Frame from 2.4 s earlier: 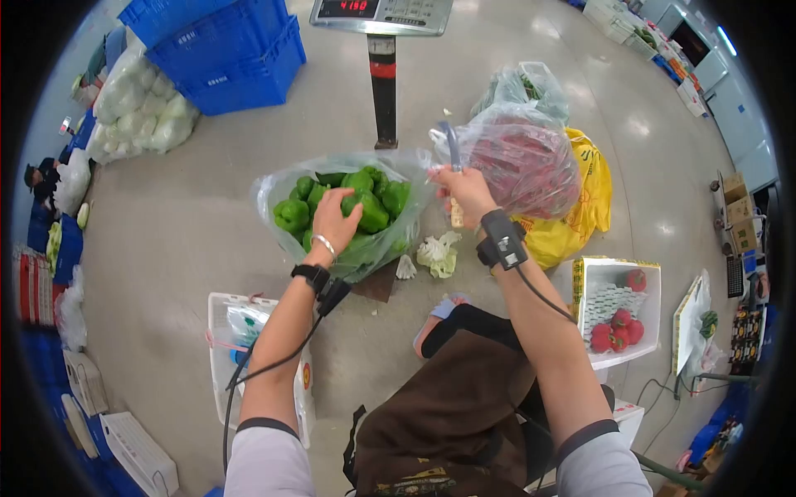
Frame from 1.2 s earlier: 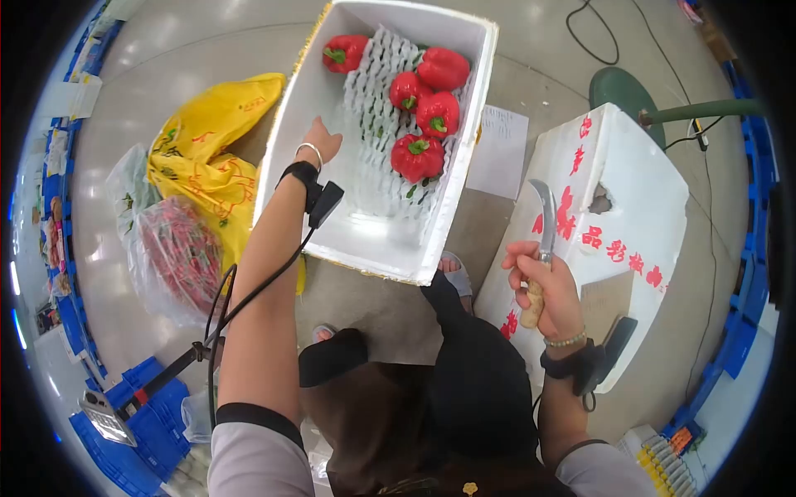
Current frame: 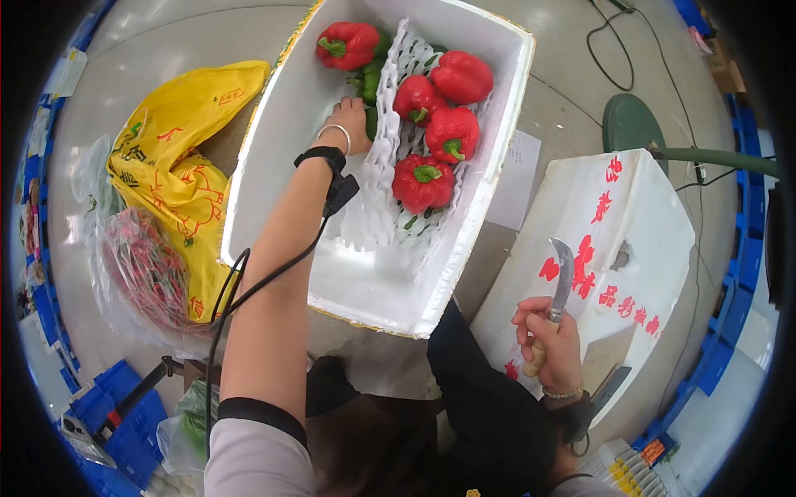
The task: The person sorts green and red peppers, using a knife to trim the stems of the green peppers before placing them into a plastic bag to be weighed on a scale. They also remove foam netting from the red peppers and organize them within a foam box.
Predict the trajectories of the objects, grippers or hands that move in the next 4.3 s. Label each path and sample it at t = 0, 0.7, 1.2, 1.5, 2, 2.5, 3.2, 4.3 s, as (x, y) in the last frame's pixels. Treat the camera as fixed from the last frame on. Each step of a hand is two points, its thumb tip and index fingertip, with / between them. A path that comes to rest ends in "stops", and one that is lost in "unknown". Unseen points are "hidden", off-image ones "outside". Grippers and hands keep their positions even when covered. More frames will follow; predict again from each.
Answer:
curved knife with wooden handle: (556, 308) (534, 367) hidden hidden hidden hidden (176, 487) outside
clear plastic bag of green peppers: (190, 429) (190, 429) (190, 429) (190, 429) (190, 429) (190, 429) (215, 445) (211, 436)
green bell pepper: (368, 122) (193, 413) hidden hidden hidden hidden outside (194, 487)
white foam netting: (392, 143) (293, 372) stops
left hand: (367, 141)/(358, 102) (144, 457)/(215, 347) unknown
right hand: (532, 316)/(525, 305) (487, 402)/(486, 384) unknown

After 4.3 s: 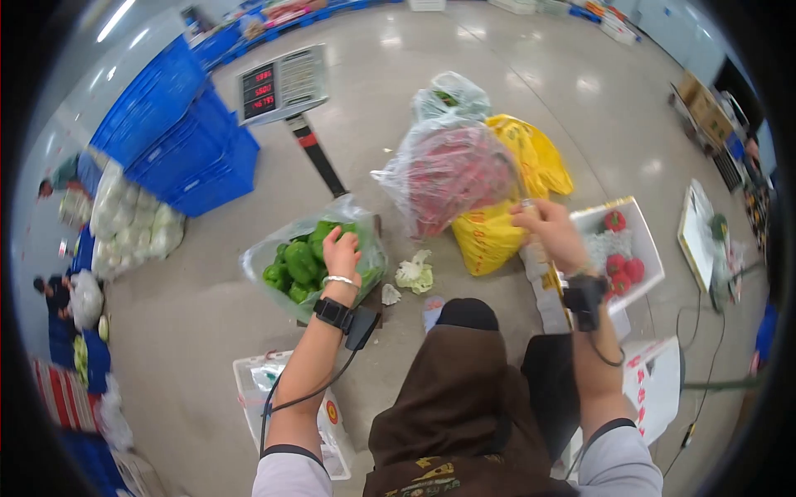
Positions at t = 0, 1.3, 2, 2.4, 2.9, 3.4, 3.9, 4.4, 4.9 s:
curved knife with wooden handle: (524, 199) (656, 323) (656, 320) (650, 313) (615, 311) (534, 303) (520, 262) (530, 281) (539, 286)
green bell pepper: hidden hidden hidden (594, 233) (549, 292) (490, 313) (304, 276) (305, 246) (300, 258)
white foam netting: (606, 248) (597, 264) (596, 265) (599, 254) stops
left hand: (352, 233)/(341, 226) (583, 271)/(585, 268) (577, 260)/(582, 251) (613, 241)/(607, 216) (584, 333)/(584, 259) (494, 357)/(507, 281) (272, 281)/(316, 262) (312, 251)/(287, 239) (327, 283)/(317, 248)
right hand: (519, 215)/(515, 216) (653, 326)/(650, 328) (654, 323)/(650, 324) (645, 315)/(641, 313) (620, 322)/(632, 309) (556, 302)/(554, 291) (512, 279)/(516, 269) (525, 300)/(526, 296) (533, 305)/(535, 299)

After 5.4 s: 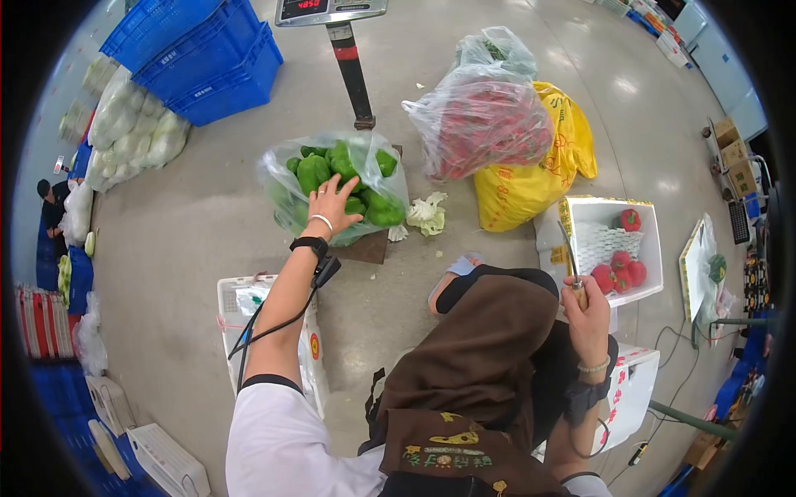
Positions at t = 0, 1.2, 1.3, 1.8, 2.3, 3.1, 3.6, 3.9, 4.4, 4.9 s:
curved knife with wooden handle: (575, 273) (614, 215) (580, 180) (384, 161) (362, 86) (579, 156) (658, 335) (651, 330) stops
green bell pepper: hidden (503, 250) (496, 245) (312, 216) (344, 142) hidden hidden hidden hidden hidden
white foam netting: (606, 246) (606, 246) (606, 246) (606, 246) (606, 246) (606, 246) (606, 246) (606, 246) (641, 257) (618, 257)
left hand: (357, 221)/(354, 178) (504, 261)/(496, 238) (499, 252)/(487, 234) (293, 209)/(307, 204) (343, 128)/(335, 130) (416, 109)/(415, 90) (589, 251)/(588, 241) (583, 256)/(596, 234) (631, 275)/(632, 269) (614, 241)/(599, 236)
right hand: (567, 291)/(569, 286) (593, 234)/(598, 234) (556, 205)/(561, 198) (369, 179)/(377, 180) (350, 106)/(350, 110) (576, 166)/(570, 163) (656, 337)/(654, 329) (648, 332)/(644, 328) stops

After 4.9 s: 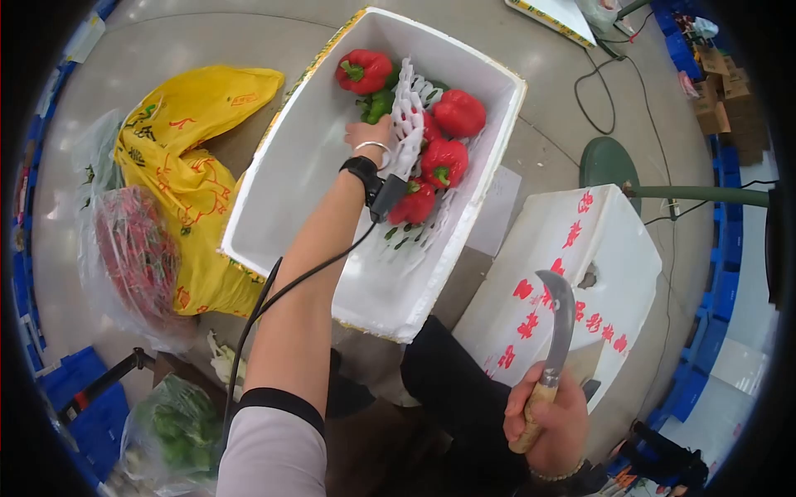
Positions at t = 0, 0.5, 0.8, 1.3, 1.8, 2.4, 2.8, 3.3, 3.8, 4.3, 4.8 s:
curved knife with wooden handle: (555, 360) (563, 353) (538, 378) hidden hidden hidden hidden hidden (136, 454) (115, 479) (142, 481)
clear plastic bag of green peppers: (174, 432) (174, 432) (174, 432) (174, 432) (174, 432) (174, 432) (174, 432) (174, 432) (174, 432) (174, 432) (179, 463)
green bell pepper: (378, 107) (376, 111) (322, 156) hidden hidden hidden hidden hidden hidden outside outside
left hand: (382, 114)/(360, 133) (389, 108)/(370, 120) (322, 151)/(312, 137) unknown
right hand: (539, 405)/(532, 372) (547, 394)/(534, 366) (514, 421)/(514, 394) unknown

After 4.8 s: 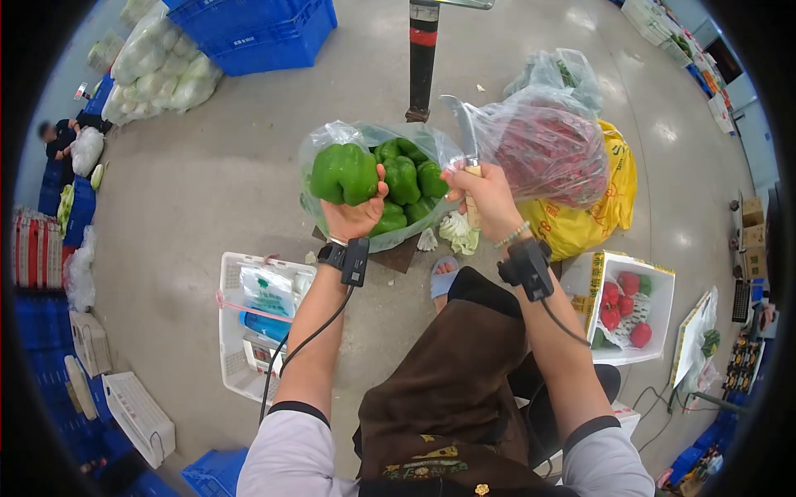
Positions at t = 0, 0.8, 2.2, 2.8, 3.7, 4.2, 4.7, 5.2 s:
curved knife with wooden handle: (471, 157) (472, 142) (483, 113) (499, 101) (634, 271) (590, 356) (581, 360) (637, 420)
clear plastic bag of green peppers: (379, 184) (384, 187) (365, 183) (374, 173) (373, 163) stops
green bell pepper: (345, 174) (368, 175) (357, 154) stops
left hand: (324, 172)/(364, 158) (351, 176)/(391, 162) (292, 163)/(279, 151) (301, 121)/(292, 107) (259, 168)/(238, 153) (289, 150)/(259, 118) (319, 173)/(311, 162) (570, 198)/(577, 189)
right hand: (451, 175)/(447, 173) (440, 150)/(449, 159) (451, 129)/(454, 131) (463, 104)/(468, 110) (610, 289)/(609, 268) (567, 367)/(570, 346) (561, 371)/(561, 367) (631, 409)/(632, 403)

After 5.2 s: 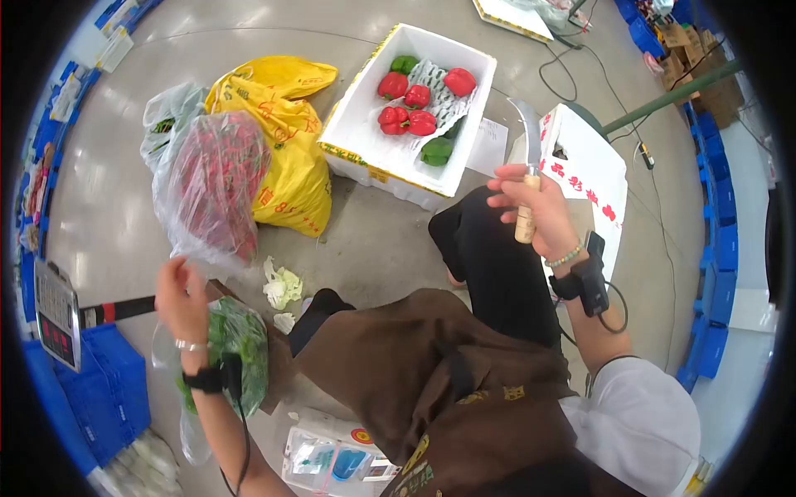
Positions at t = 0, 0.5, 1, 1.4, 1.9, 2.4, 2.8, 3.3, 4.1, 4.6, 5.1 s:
curved knife with wooden handle: (532, 171) (562, 165) (571, 164) (570, 165) (513, 108) (462, 263) (220, 345) (218, 476) (163, 396) (170, 329) (155, 348)
clear plastic bag of green peppers: (224, 360) (224, 360) (224, 360) (224, 360) (224, 360) (224, 360) (224, 360) (224, 360) (224, 360) (219, 368) (207, 382)
green bell pepper: (437, 152) (437, 152) (441, 149) (437, 144) (442, 91) (311, 371) (249, 495) (260, 492) (165, 414) (169, 345) (158, 365)
small green bell pepper: hidden hidden hidden hidden hidden hidden hidden (200, 488) (194, 412) (214, 415) (177, 425)
left hand: (190, 269)/(183, 257) (437, 154)/(444, 149) (431, 161)/(439, 135) (442, 150)/(433, 124) (409, 64)/(448, 79) (429, 400)/(209, 342) outside/(226, 477) outside/(246, 486) (208, 419)/(201, 416) (224, 415)/(203, 414) (170, 421)/(174, 422)
right hand: (506, 184)/(499, 175) (547, 173)/(540, 173) (561, 171)/(556, 171) (557, 172)/(552, 171) (519, 117)/(523, 113) (408, 368)/(392, 343) (234, 375)/(237, 364) outside/(223, 468) (153, 410)/(158, 399) (158, 342)/(164, 329) (149, 358)/(151, 350)

